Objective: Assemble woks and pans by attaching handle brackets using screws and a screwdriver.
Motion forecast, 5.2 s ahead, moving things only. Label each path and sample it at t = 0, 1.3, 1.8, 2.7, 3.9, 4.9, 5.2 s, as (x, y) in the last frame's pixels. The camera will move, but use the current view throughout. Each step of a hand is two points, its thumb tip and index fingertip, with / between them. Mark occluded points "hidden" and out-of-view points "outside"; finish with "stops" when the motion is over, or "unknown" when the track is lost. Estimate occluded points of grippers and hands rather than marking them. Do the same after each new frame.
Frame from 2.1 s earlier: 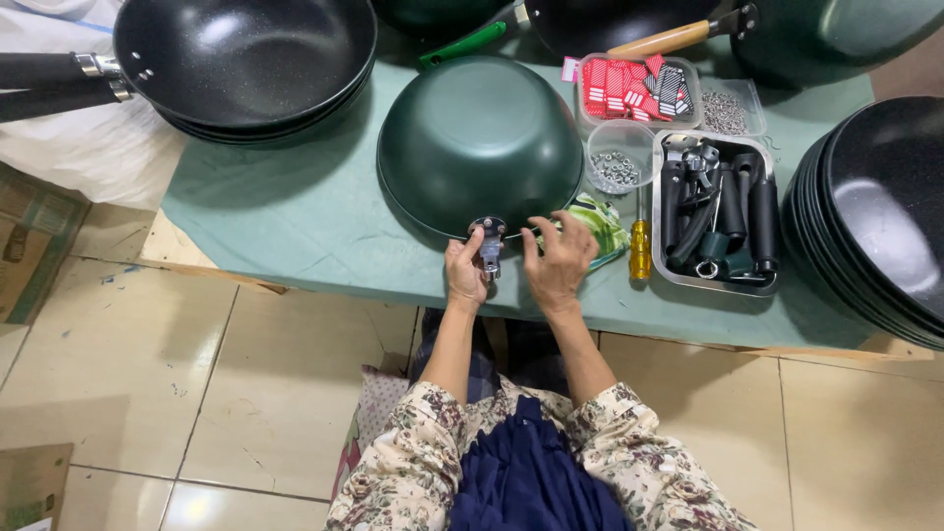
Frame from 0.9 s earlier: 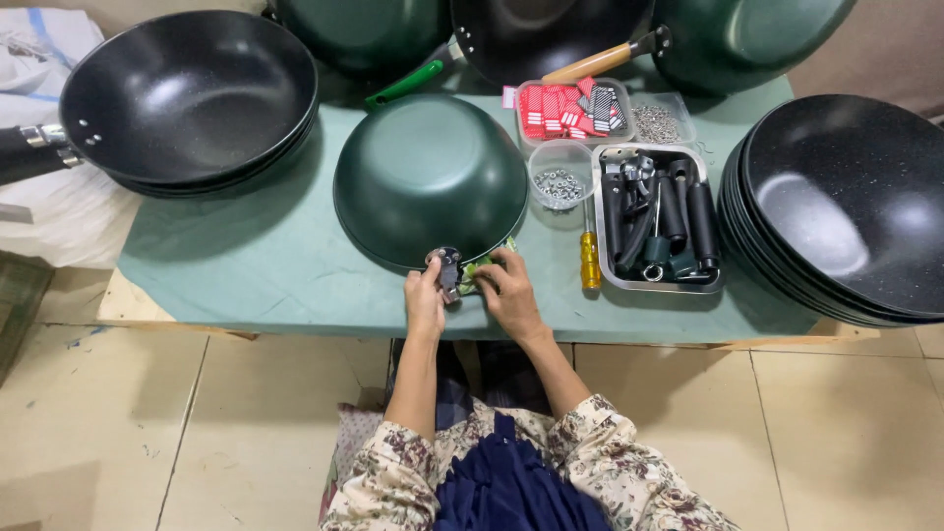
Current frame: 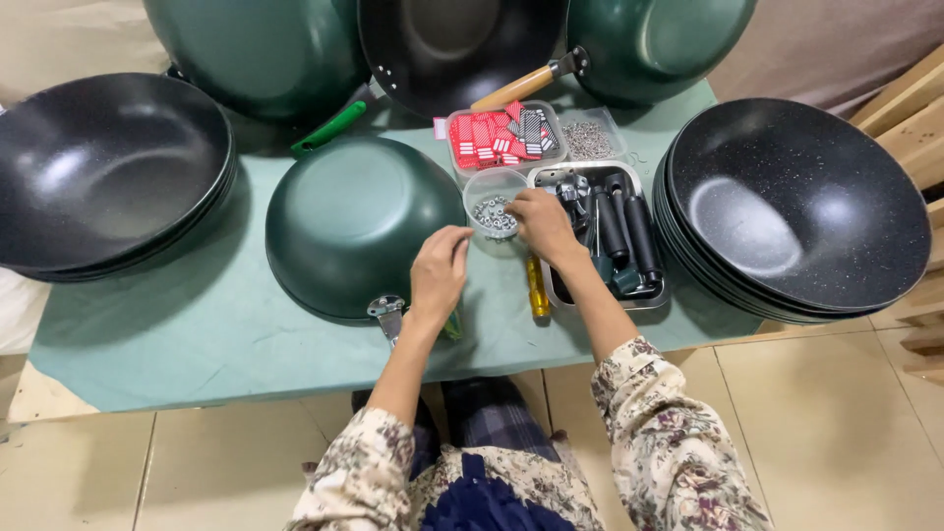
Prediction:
green wok with metal handle bracket: (366, 229) (366, 229) (366, 229) (366, 229) (366, 229) (379, 254) (379, 249)
small silver screw: hidden hidden hidden (465, 258) (462, 320) hidden hidden
left hand: (464, 240)/(471, 232) (488, 205)/(487, 214) (485, 206)/(484, 216) (457, 265)/(452, 256) (405, 360)/(409, 349) (409, 324)/(406, 334) (411, 323)/(406, 332)
right hand: (514, 209)/(507, 215) (499, 213)/(506, 215) (500, 211)/(502, 215) (472, 258)/(462, 249) (468, 321)/(460, 317) (451, 327)/(449, 334) (431, 322)/(437, 320)

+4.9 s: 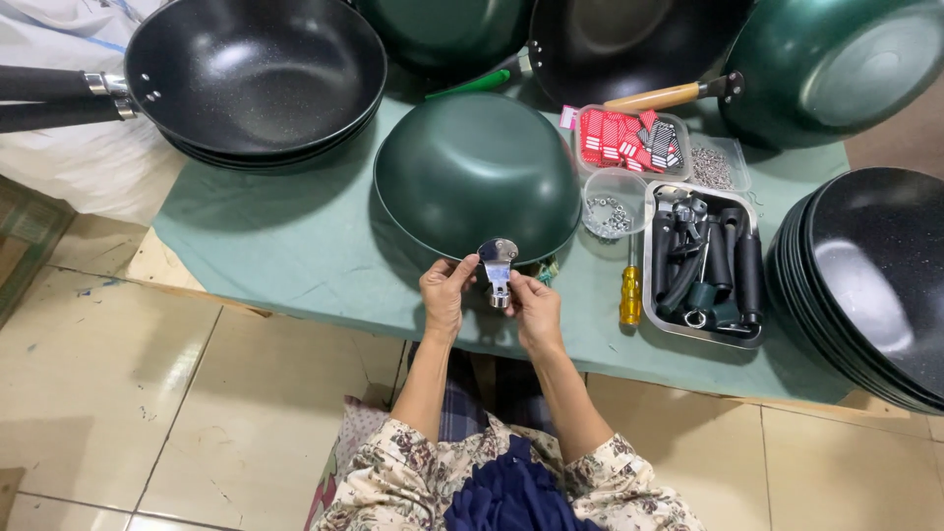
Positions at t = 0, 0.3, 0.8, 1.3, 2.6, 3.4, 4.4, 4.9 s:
right hand: (511, 272)/(507, 279) (490, 266)/(495, 266) (486, 270)/(487, 254) (478, 268)/(487, 243) (485, 283)/(486, 258) (485, 279)/(483, 271) (486, 274)/(484, 260) (477, 267)/(474, 260)

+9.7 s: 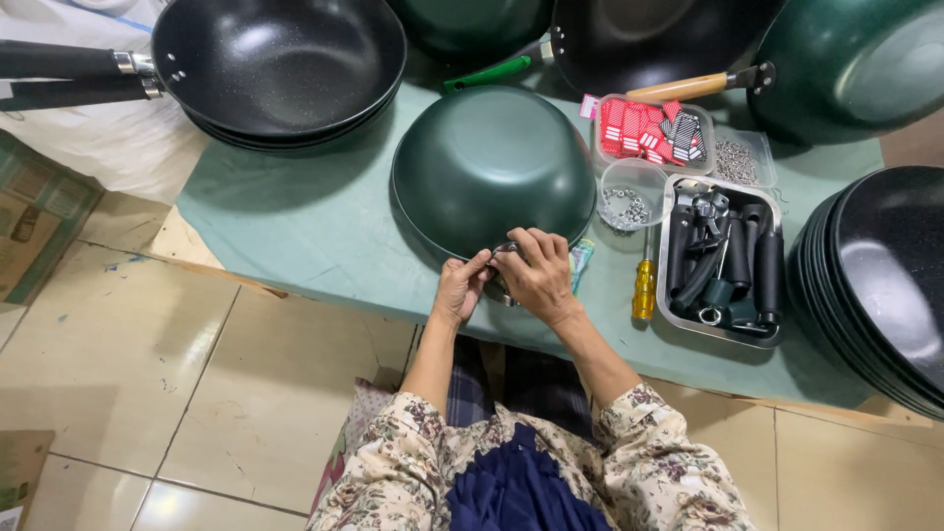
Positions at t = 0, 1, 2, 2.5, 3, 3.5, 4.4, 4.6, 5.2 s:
left hand: (488, 256)/(487, 254) (488, 247)/(473, 265) (488, 248)/(470, 267) (489, 246)/(473, 265) (490, 245)/(475, 263) (489, 245)/(475, 261) stops

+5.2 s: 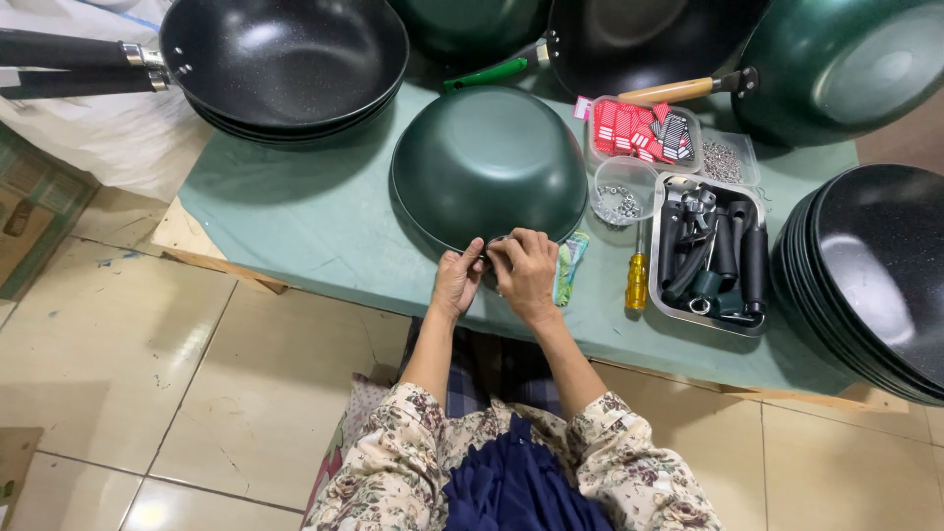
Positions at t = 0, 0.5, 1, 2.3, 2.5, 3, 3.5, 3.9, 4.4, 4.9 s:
left hand: (482, 241)/(475, 259) (483, 241)/(477, 256) (482, 240)/(472, 262) (482, 242)/(481, 250) (483, 243)/(483, 249) (479, 244)/(481, 253) (481, 243)/(482, 248) (476, 237)/(482, 249) (480, 242)/(494, 239) (486, 241)/(499, 241)
right hand: (489, 248)/(497, 249) (504, 244)/(509, 240) (488, 250)/(498, 246) (515, 251)/(525, 249) (515, 250)/(526, 253) (514, 251)/(523, 251) (517, 252)/(523, 247) (515, 252)/(524, 251) (499, 255)/(511, 252) (503, 250)/(517, 253)

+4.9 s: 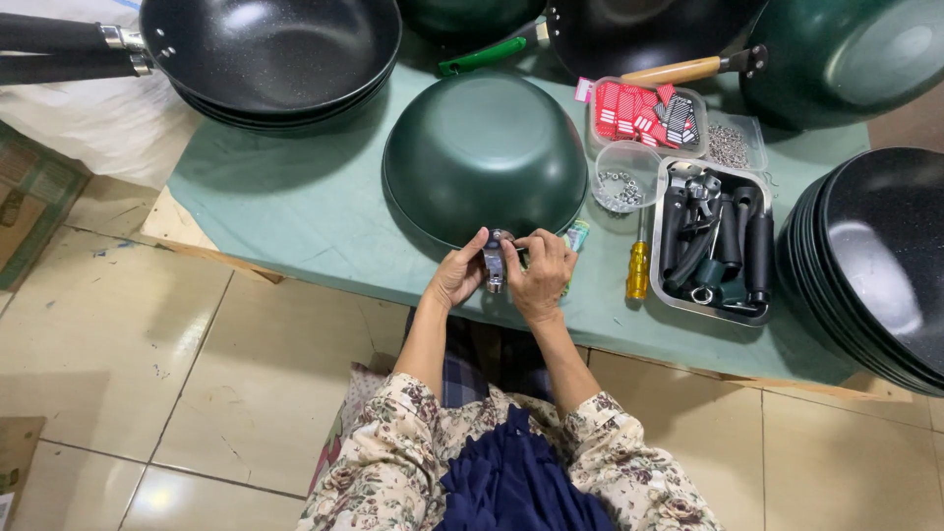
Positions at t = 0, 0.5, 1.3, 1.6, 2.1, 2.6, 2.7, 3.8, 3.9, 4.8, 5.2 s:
green wok with metal handle bracket: (485, 162) (484, 162) (487, 161) (487, 162) (487, 162) (488, 161) (488, 161) (489, 167) (489, 173) (491, 203) (484, 156)
left hand: (486, 231)/(500, 230) (484, 231)/(496, 231) (485, 229)/(499, 231) (483, 228)/(497, 233) (481, 226)/(500, 231) (480, 225)/(501, 236) (481, 225)/(501, 237) (475, 230)/(500, 244) (475, 234)/(501, 248) (403, 225)/(438, 245) (350, 179)/(394, 200)
right hand: (503, 241)/(517, 244) (504, 243)/(515, 243) (504, 242)/(514, 243) (494, 240)/(502, 236) (506, 245)/(514, 242) (483, 243)/(490, 243) (484, 242)/(490, 243) (557, 243)/(561, 236) (563, 247)/(572, 234) (616, 192)/(609, 174) (609, 152)/(599, 142)

